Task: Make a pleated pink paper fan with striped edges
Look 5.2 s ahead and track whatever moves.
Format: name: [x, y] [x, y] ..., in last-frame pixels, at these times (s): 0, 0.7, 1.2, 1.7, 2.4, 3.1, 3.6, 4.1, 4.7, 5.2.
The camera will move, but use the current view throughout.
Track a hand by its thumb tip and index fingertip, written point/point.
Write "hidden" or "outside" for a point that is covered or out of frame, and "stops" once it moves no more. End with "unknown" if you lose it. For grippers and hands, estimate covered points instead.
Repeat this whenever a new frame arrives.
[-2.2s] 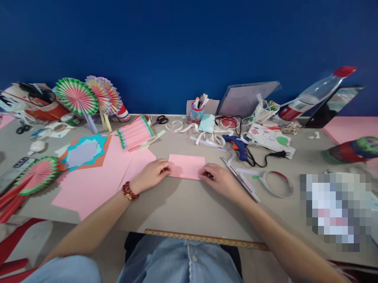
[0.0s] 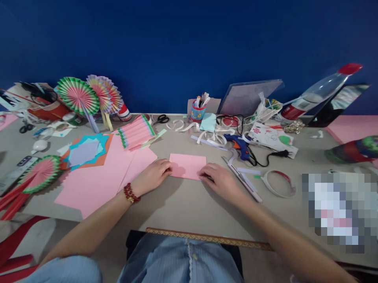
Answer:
left hand: [172, 170]/[172, 173] [189, 201]/[195, 175] [176, 206]/[180, 176] [175, 206]/[180, 177] [185, 186]/[187, 174] [182, 173]/[186, 169] [176, 177]/[178, 176] [175, 170]/[175, 174] [175, 167]/[175, 170] [175, 168]/[175, 170]
right hand: [203, 176]/[199, 176] [201, 182]/[193, 178] [221, 189]/[201, 179] [216, 177]/[208, 169] [189, 183]/[188, 179] [202, 175]/[194, 173] [203, 180]/[202, 180] [204, 174]/[202, 176] stops

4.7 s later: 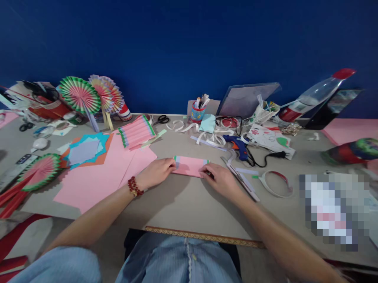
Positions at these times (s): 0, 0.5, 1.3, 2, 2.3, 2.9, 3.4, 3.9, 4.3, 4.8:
left hand: [174, 167]/[174, 169] [174, 167]/[175, 170] [175, 168]/[174, 170] [175, 167]/[174, 171] [175, 167]/[174, 171] [175, 169]/[174, 171] [172, 169]/[179, 160] [167, 174]/[183, 173] [165, 177]/[178, 172] [160, 170]/[165, 168]
right hand: [203, 173]/[201, 175] [203, 173]/[201, 175] [203, 173]/[203, 176] [203, 173]/[203, 175] [203, 173]/[203, 176] [205, 175]/[203, 177] [209, 186]/[201, 178] [212, 188]/[204, 177] [211, 183]/[208, 179] [199, 175]/[198, 176]

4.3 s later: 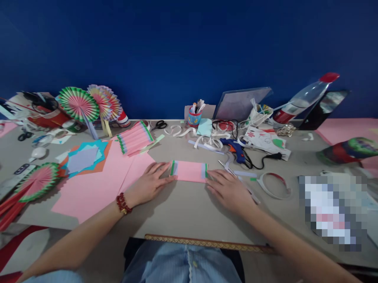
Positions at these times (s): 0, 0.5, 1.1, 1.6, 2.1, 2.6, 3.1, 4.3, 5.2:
left hand: [164, 182]/[177, 177] [159, 175]/[163, 174] [179, 172]/[180, 173] [176, 180]/[181, 176] [176, 182]/[178, 183] [172, 174]/[172, 176] [171, 174]/[171, 177] stops
right hand: [210, 187]/[206, 183] [198, 179]/[197, 180] [197, 182]/[189, 172] [200, 182]/[196, 182] [197, 184]/[194, 185] [196, 178]/[197, 179] [197, 175]/[198, 177] stops

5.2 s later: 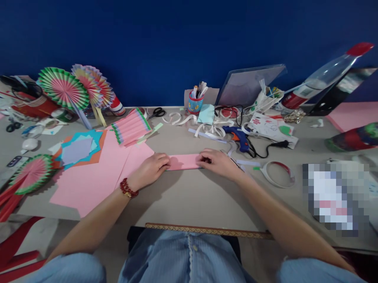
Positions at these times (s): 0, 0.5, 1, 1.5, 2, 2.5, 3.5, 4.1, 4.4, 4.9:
pink folded paper with striped edges: [184, 162] [184, 162] [184, 162] [183, 162] [184, 162] [184, 162] [186, 162] [187, 164] [186, 169] [186, 168]
left hand: [170, 165]/[169, 169] [170, 164]/[169, 169] [170, 165]/[169, 169] [167, 167]/[182, 163] [159, 170]/[177, 168] [151, 175]/[167, 169] [178, 165]/[179, 162] [180, 169]/[178, 169] [172, 177]/[174, 177] [171, 167]/[171, 171]
right hand: [198, 163]/[199, 164] [199, 162]/[201, 165] [200, 163]/[201, 165] [200, 164]/[197, 164] [212, 172]/[197, 169] [209, 171]/[201, 165] [198, 170]/[202, 153] [198, 169]/[194, 170] [204, 176]/[201, 180] [201, 171]/[199, 173]

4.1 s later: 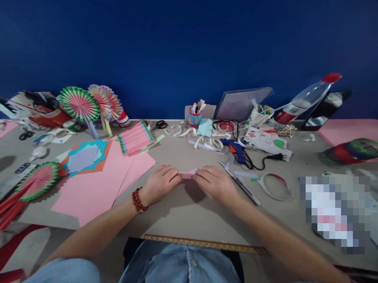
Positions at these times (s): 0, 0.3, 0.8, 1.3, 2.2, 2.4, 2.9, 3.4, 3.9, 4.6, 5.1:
left hand: [180, 178]/[178, 178] [172, 186]/[174, 187] [171, 177]/[171, 180] [172, 176]/[171, 178] stops
right hand: [197, 179]/[193, 179] [203, 186]/[201, 190] [200, 181]/[198, 183] [199, 180]/[198, 182] [200, 180]/[200, 181] [200, 179]/[201, 181] [200, 178]/[202, 180] stops

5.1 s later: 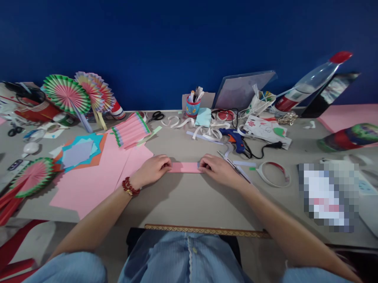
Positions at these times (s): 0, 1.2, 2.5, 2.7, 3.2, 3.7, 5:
left hand: [169, 166]/[170, 169] [170, 166]/[170, 169] [162, 177]/[176, 171] [160, 182]/[172, 171] [163, 184]/[171, 172] [178, 179]/[183, 173] [174, 172]/[175, 172]
right hand: [200, 167]/[201, 169] [200, 168]/[201, 171] [213, 177]/[197, 172] [220, 181]/[202, 173] [196, 175]/[190, 168] [187, 173]/[187, 171] [201, 173]/[199, 175]

